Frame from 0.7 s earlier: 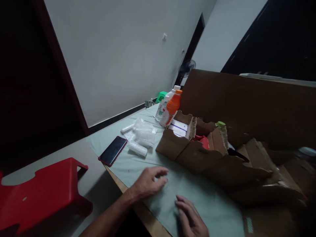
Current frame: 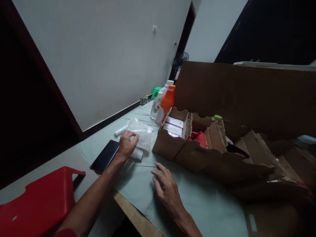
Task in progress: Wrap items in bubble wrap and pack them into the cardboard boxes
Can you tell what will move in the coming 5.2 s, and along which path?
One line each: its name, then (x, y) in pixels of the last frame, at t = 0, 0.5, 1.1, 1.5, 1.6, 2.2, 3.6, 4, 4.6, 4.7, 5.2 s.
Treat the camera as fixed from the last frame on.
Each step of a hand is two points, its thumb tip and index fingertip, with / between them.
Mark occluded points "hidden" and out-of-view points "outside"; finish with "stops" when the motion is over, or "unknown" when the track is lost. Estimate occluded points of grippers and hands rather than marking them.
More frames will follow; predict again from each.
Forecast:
narrow bubble wrap pouch: (140, 134) (169, 177) (193, 211) (193, 214) (193, 217) (205, 213) hidden hidden hidden outside outside
wide bubble wrap sheet: (140, 134) (168, 185) (187, 221) (189, 222) (192, 224) outside outside outside (134, 146) (135, 143) (136, 154)
left hand: (136, 135)/(138, 137) (165, 159)/(166, 162) (164, 208)/(169, 210) (165, 218)/(181, 199) (167, 217)/(180, 195) (162, 184)/(163, 183) (161, 197)/(156, 188) (161, 187)/(160, 190) (130, 131)/(131, 131) (133, 127)/(132, 127) (151, 158)/(151, 146)
right hand: (157, 177)/(151, 172) (171, 177)/(183, 157) outside/(211, 213) outside/(200, 217) (210, 228)/(199, 217) (229, 224)/(221, 216) unknown

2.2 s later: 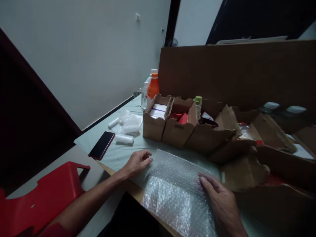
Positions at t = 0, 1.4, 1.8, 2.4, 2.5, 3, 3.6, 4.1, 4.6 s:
narrow bubble wrap pouch: (183, 172) hidden hidden hidden (229, 222) (236, 228) (233, 232) (227, 226) (230, 230)
wide bubble wrap sheet: (175, 204) (175, 204) (173, 187) (126, 133) (127, 131) (125, 137) stops
left hand: (150, 158)/(151, 158) (150, 168)/(146, 163) (151, 161)/(150, 163) (121, 120)/(122, 121) (123, 117)/(123, 118) (137, 137)/(135, 127) (181, 195)/(184, 177) outside/(214, 208) (183, 198)/(186, 185)

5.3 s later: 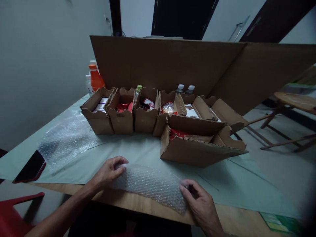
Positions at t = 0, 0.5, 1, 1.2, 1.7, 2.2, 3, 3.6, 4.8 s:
narrow bubble wrap pouch: (151, 184) (144, 170) (142, 167) (142, 168) (149, 166) (144, 167) (142, 174) (143, 173) (143, 179)
left hand: (124, 168)/(126, 166) (109, 175)/(121, 164) (122, 187)/(130, 170) (113, 175)/(120, 168) (123, 150)/(125, 153) (126, 144)/(131, 142) (130, 202)/(138, 200) (130, 183)/(135, 174) (132, 183)/(137, 175)
right hand: (182, 185)/(180, 184) (186, 190)/(177, 182) (158, 186)/(153, 174) (172, 188)/(164, 178) (172, 184)/(166, 181) (157, 191)/(151, 186) (153, 207)/(144, 199) (149, 197)/(144, 189) (148, 189)/(145, 181)

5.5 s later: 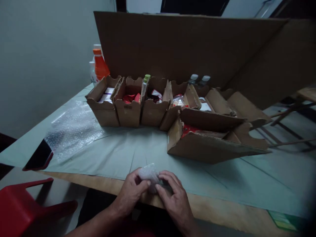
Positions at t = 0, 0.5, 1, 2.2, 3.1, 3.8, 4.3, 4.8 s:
cardboard box with red snack packets: (211, 138) (211, 138) (216, 145) (206, 143) (179, 143) (209, 161) (263, 197) (269, 167)
narrow bubble wrap pouch: (151, 177) (174, 198) (277, 144) hidden hidden hidden (262, 206) (262, 206)
left hand: (153, 183)/(154, 179) (168, 187)/(172, 173) (183, 153)/(196, 152) (193, 142)/(180, 125) (159, 151)/(154, 141) unknown
right hand: (158, 185)/(157, 178) (179, 193)/(180, 194) (286, 142)/(282, 137) (237, 156)/(233, 151) (203, 162)/(202, 161) (255, 173)/(243, 159) unknown

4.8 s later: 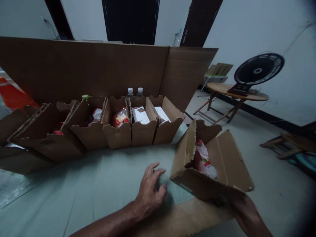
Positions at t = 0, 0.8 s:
cardboard box with red snack packets: (193, 150) (195, 122)

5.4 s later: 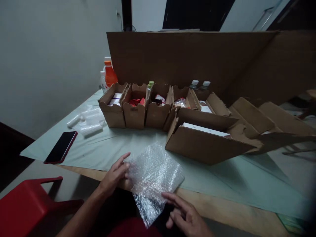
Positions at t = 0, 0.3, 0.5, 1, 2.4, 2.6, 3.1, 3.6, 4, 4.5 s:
wide bubble wrap sheet: (154, 182) (154, 186) (150, 179) (152, 181) (153, 171) (155, 171) (153, 173) (148, 167) (150, 163) (151, 159)
left hand: (129, 163)/(129, 153) (134, 163)/(134, 149) (134, 155)/(137, 142) (125, 208)/(144, 184) (152, 189)/(152, 164) (151, 185)/(153, 164) (136, 161)/(135, 160) (148, 143)/(155, 134) (140, 196)/(150, 173) (140, 174)/(147, 169)
right hand: (169, 208)/(160, 193) (174, 225)/(161, 205) (186, 199)/(177, 183) (180, 205)/(166, 195) (160, 187)/(159, 167) (169, 182)/(166, 167) (172, 168)/(170, 169) (159, 184)/(153, 168) (156, 178)/(150, 174) (163, 192)/(162, 166)

